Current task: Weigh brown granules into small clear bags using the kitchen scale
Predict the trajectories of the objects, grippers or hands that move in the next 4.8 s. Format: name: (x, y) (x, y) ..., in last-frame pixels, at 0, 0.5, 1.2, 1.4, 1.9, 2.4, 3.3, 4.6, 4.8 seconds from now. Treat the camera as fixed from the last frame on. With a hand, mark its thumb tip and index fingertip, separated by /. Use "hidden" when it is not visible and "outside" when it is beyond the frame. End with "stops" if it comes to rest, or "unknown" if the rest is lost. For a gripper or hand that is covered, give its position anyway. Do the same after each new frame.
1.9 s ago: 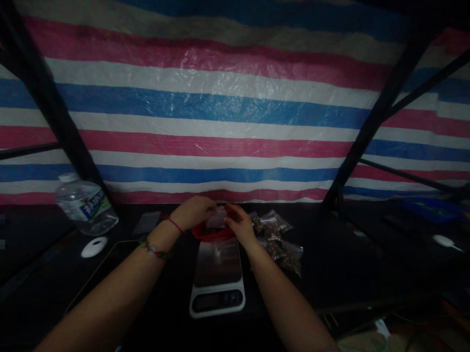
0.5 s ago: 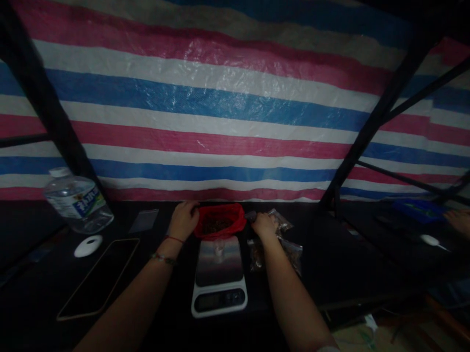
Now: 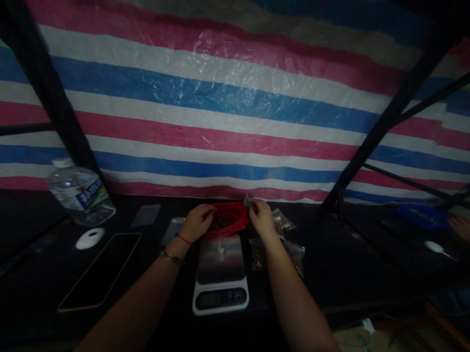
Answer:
small clear zip bag for granules: (250, 203) (221, 217) (219, 218) (220, 218) (223, 217) (224, 213) (225, 213) (230, 211) (230, 211)
left hand: (212, 212)/(217, 210) (218, 218)/(216, 224) (221, 219)/(223, 221) (222, 220)/(224, 222) (219, 222)/(218, 227) (214, 213)/(217, 214) (216, 213)/(217, 212) (215, 222)/(222, 221) (218, 221)/(223, 223)
right hand: (251, 209)/(249, 201) (228, 217)/(221, 212) (219, 224)/(220, 219) (224, 221)/(220, 221) (231, 218)/(232, 222) (235, 212)/(233, 202) (236, 210)/(235, 205) (240, 209)/(237, 203) (240, 209)/(236, 206)

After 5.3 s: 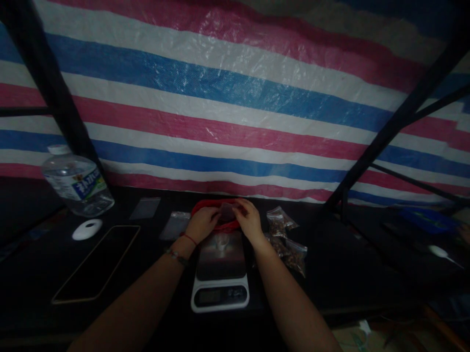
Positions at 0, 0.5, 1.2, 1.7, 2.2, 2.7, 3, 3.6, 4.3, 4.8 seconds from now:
small clear zip bag for granules: (227, 212) (228, 210) (228, 208) (228, 205) (225, 204) (227, 209) (229, 212) (206, 196) (186, 213) (170, 225)
small clear zip bag for granules: (277, 227) (277, 227) (277, 227) (277, 227) (277, 227) (277, 227) (277, 227) (277, 227) (274, 220) (273, 216)
left hand: (220, 215)/(223, 214) (219, 213)/(222, 213) (217, 209)/(220, 204) (223, 215)/(218, 198) (217, 208)/(213, 196) (217, 209)/(215, 195) (218, 210)/(222, 202) (193, 191)/(192, 186) (194, 203)/(202, 196) (206, 217)/(216, 214)
right hand: (236, 208)/(233, 201) (239, 205)/(236, 204) (239, 206)/(237, 203) (238, 206)/(239, 206) (236, 207)/(237, 202) (241, 204)/(239, 200) (240, 204)/(238, 202) (249, 202)/(247, 197) (269, 197)/(266, 192) (274, 220)/(275, 208)

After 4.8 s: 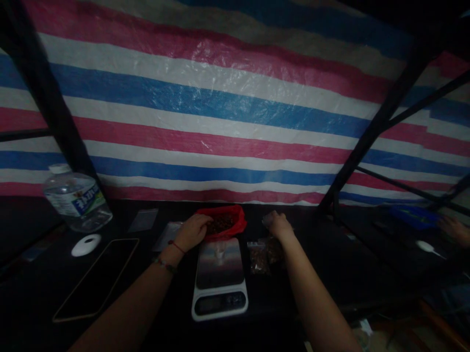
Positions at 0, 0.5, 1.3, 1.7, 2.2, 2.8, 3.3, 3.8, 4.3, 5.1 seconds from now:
small clear zip bag for granules: (269, 221) (219, 221) (217, 222) (217, 222) (218, 224) (216, 217) (220, 216) (222, 214) (217, 223) (214, 220)
left hand: (204, 226)/(214, 222) (216, 223)/(219, 215) (219, 223)/(220, 223) (219, 224)/(221, 225) (218, 226)/(219, 230) (208, 221)/(212, 223) (209, 217)/(210, 216) (203, 216)/(204, 215) (208, 226)/(211, 223) (204, 216)/(205, 216)
right hand: (270, 225)/(271, 213) (226, 224)/(218, 207) (220, 229)/(215, 221) (220, 228)/(215, 223) (223, 228)/(222, 230) (230, 220)/(225, 215) (230, 218)/(232, 204) (231, 217)/(231, 209) (227, 219)/(224, 217) (229, 218)/(227, 214)

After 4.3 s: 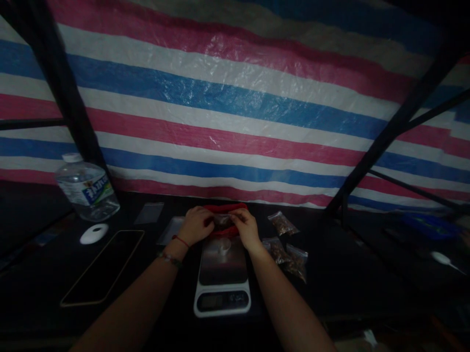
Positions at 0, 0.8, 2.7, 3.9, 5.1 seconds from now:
small clear zip bag for granules: (222, 220) (219, 216) (223, 210) (178, 226) (173, 231)
small clear zip bag for granules: (278, 250) (278, 250) (278, 250) (278, 250) (226, 217)
left hand: (212, 222)/(215, 220) (209, 213)/(210, 213) (214, 216)/(214, 205) (192, 205)/(197, 200) (218, 217)/(222, 212)

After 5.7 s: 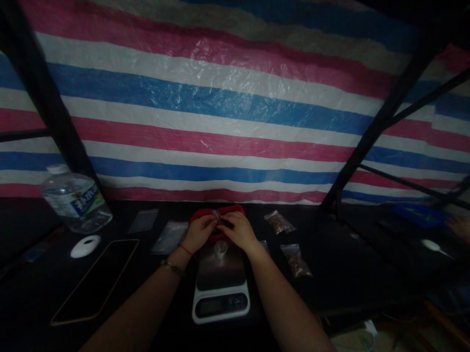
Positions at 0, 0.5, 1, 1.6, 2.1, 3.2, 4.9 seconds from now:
small clear zip bag for granules: (217, 219) (218, 220) (221, 221) (221, 219) (225, 213) (213, 215) (174, 228)
left hand: (218, 221)/(220, 220) (220, 222)/(222, 223) (216, 225)/(216, 230) (211, 220)/(214, 221) (204, 220)/(205, 221) (202, 223)/(205, 210) (171, 223)/(176, 220)
right hand: (219, 227)/(218, 219) (223, 224)/(218, 224) (230, 221)/(230, 225) (231, 217)/(230, 204) (234, 214)/(233, 209) (222, 206)/(217, 205) (240, 214)/(236, 212)

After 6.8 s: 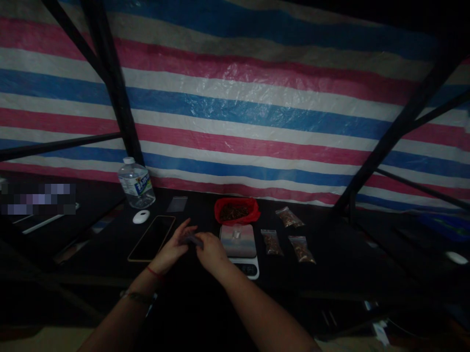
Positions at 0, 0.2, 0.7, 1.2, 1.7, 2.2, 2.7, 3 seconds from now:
small clear zip bag for granules: (272, 242) (272, 242) (271, 238) (270, 233) (236, 208) stops
stack of empty clear bags: (191, 239) (192, 241) (190, 226) (200, 216) (197, 213) stops
left hand: (190, 246)/(190, 220) (192, 240)/(193, 229) (192, 217)/(193, 216) (211, 201)/(215, 194) (233, 205)/(234, 203) (234, 206)/(234, 208) (237, 209)/(238, 211) (238, 210)/(237, 213)
right hand: (199, 247)/(192, 237) (202, 242)/(192, 237) (252, 223)/(252, 222) (272, 241)/(274, 227) (244, 208)/(234, 198) (242, 209)/(238, 206) (239, 212)/(237, 211) (240, 212)/(237, 212)

